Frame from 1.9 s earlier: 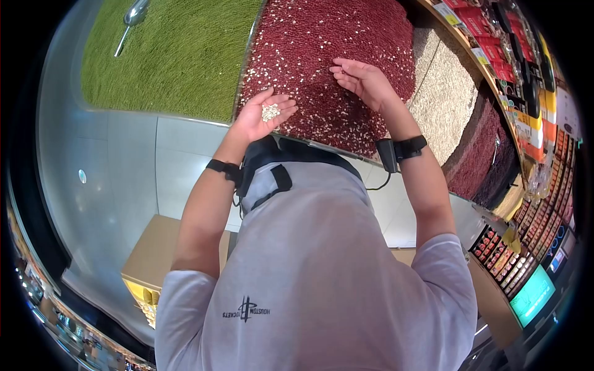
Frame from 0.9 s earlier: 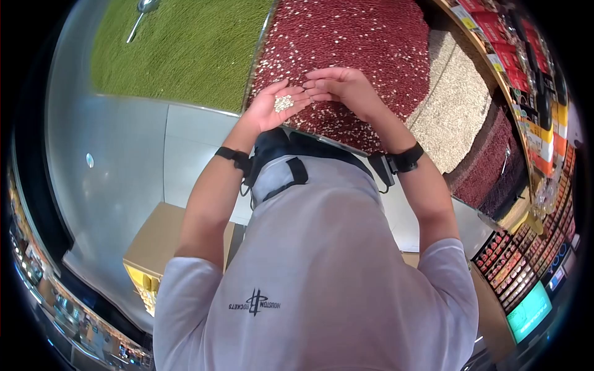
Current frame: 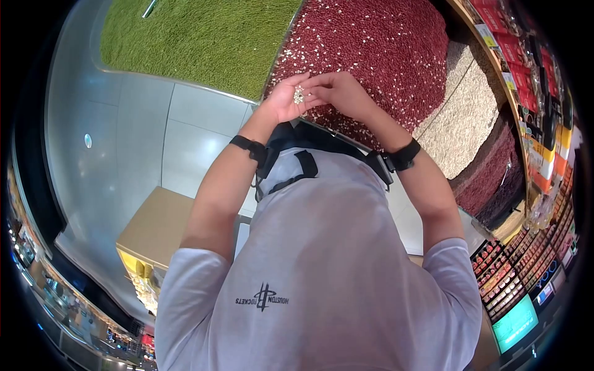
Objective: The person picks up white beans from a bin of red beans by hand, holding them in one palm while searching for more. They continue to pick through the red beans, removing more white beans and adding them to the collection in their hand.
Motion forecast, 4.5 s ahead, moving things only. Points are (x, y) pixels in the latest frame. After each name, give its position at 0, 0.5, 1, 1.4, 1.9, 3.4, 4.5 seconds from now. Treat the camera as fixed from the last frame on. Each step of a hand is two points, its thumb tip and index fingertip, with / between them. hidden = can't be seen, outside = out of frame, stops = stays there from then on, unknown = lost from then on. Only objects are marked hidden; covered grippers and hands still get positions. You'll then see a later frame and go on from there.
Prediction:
handful of white beans: (298, 95) (300, 95) (303, 95) (303, 96) (303, 95) (302, 96) (368, 92)
left hand: (308, 70)/(319, 78) (308, 72)/(324, 78) (306, 72)/(320, 77) (308, 73)/(323, 77) (307, 72)/(324, 79) (308, 74)/(323, 81) (368, 56)/(381, 72)
right hand: (313, 89)/(305, 86) (314, 91)/(307, 87) (318, 89)/(310, 82) (328, 84)/(316, 78) (328, 88)/(321, 77) (340, 95)/(340, 88) (439, 71)/(438, 70)

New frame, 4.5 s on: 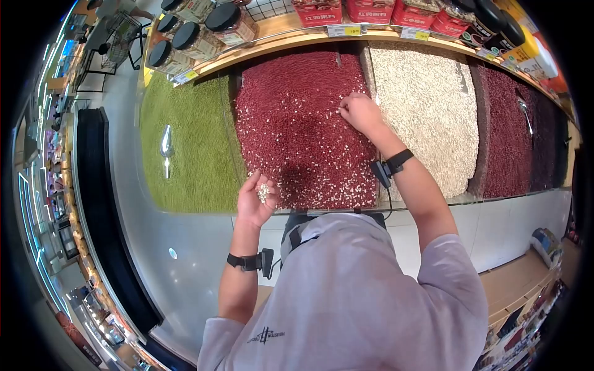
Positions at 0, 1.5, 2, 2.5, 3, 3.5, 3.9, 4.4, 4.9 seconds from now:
handful of white beans: (265, 192) (271, 169) (259, 166) (266, 164) (271, 174) (270, 181) (272, 181) stops
left hand: (255, 168)/(260, 175) (268, 147)/(278, 152) (257, 145)/(266, 151) (264, 142)/(275, 148) (266, 152)/(279, 158) (265, 159)/(277, 164) unknown
right hand: (344, 107)/(346, 105) (283, 95)/(280, 89) (291, 99)/(290, 95) (325, 101)/(317, 100) (321, 112)/(318, 105) (321, 115)/(315, 106) (325, 116)/(315, 106) (320, 117)/(317, 107) (318, 119)/(319, 110)

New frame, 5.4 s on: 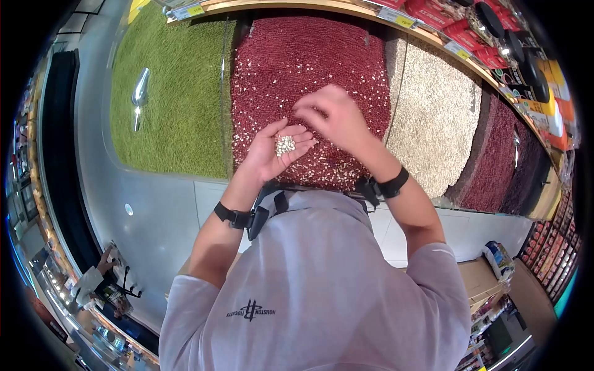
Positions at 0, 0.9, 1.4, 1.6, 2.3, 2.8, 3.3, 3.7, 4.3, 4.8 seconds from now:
handful of white beans: (285, 145) (275, 129) (277, 117) (271, 120) (277, 115) (266, 119) (265, 120) (278, 117) (274, 122) (271, 128)
left hand: (284, 118)/(302, 126) (275, 106)/(296, 112) (276, 90)/(296, 98) (271, 94)/(291, 102) (276, 88)/(296, 94) (265, 95)/(282, 102) (266, 95)/(282, 103) (277, 91)/(298, 99) (275, 97)/(292, 105) (273, 107)/(293, 110)
right hand: (303, 111)/(303, 104) (312, 69)/(316, 67) (308, 65)/(310, 61) (308, 65)/(310, 61) (284, 98)/(285, 93) (305, 61)/(306, 57) (310, 66)/(306, 50) (296, 102)/(286, 87) (312, 83)/(308, 76) (330, 74)/(332, 69)

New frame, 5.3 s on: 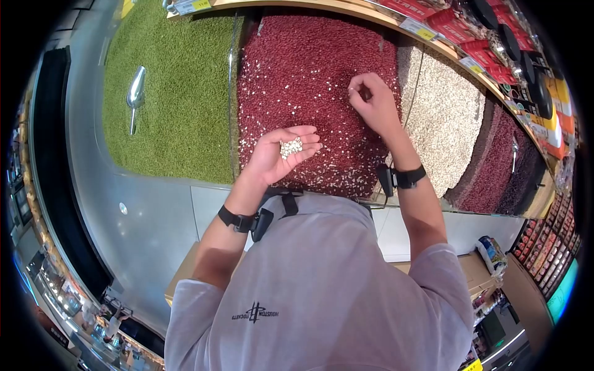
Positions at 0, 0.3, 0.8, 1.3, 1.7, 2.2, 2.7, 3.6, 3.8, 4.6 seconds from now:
handful of white beans: (291, 147) (296, 146) (283, 147) (278, 150) (286, 155) (288, 159) (292, 157) stops
left hand: (292, 129)/(312, 127) (297, 118)/(318, 126) (279, 118)/(300, 132) (275, 121)/(293, 133) (284, 126)/(303, 140) (285, 131)/(304, 143) (289, 128)/(308, 141) (298, 129)/(314, 143) unknown
right hand: (353, 90)/(353, 86) (311, 143)/(309, 136) (330, 85)/(327, 76) (339, 94)/(337, 85) (365, 106)/(362, 95) (354, 103)/(355, 98) (361, 104)/(362, 102) (350, 109)/(352, 106) (349, 110)/(351, 107) (341, 104)/(343, 100)

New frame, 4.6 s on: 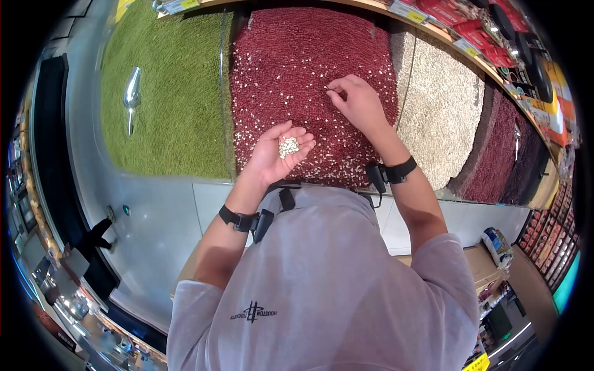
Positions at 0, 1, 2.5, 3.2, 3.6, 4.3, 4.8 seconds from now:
handful of white beans: (289, 147) (286, 141) (283, 143) (286, 148) (275, 144) (276, 135) (288, 139)
left hand: (287, 120)/(301, 130) (285, 115)/(300, 124) (282, 116)/(300, 128) (281, 118)/(301, 128) (274, 117)/(289, 127) (276, 109)/(291, 120) (288, 111)/(305, 122)
right hand: (333, 91)/(334, 87) (308, 96)/(307, 91) (346, 63)/(342, 65) (299, 132)/(298, 125) (327, 66)/(329, 61) (326, 69)/(328, 66) (322, 90)/(318, 86)

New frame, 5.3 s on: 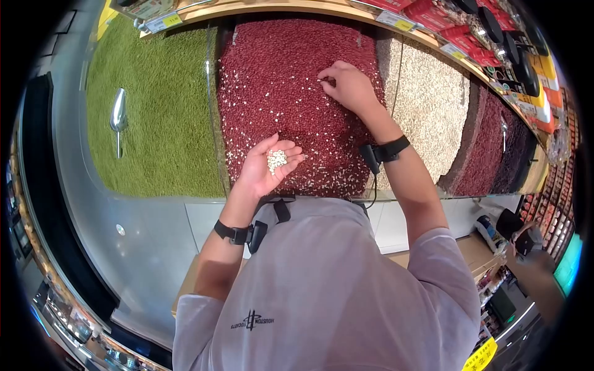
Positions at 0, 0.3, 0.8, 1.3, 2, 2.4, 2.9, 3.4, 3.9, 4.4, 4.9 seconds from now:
handful of white beans: (277, 160) (280, 158) (282, 159) (284, 159) (292, 157) (285, 162) (286, 168) (284, 189) (289, 199) (286, 203) (271, 192)
left hand: (273, 133)/(291, 143) (278, 131)/(294, 141) (282, 132)/(297, 142) (283, 132)/(297, 143) (293, 129)/(306, 139) (283, 133)/(299, 143) (282, 140)/(299, 150) (276, 162)/(295, 170) (282, 173)/(300, 179) (283, 177)/(300, 183) (270, 170)/(290, 174)
right hand: (325, 80)/(323, 75) (322, 82)/(322, 77) (321, 84)/(322, 79) (327, 86)/(325, 82) (358, 105)/(355, 102) (357, 102)/(359, 96) (351, 99)/(353, 93) (350, 108)/(346, 98) (359, 117)/(349, 106) (347, 130)/(341, 118) (307, 166)/(302, 156)

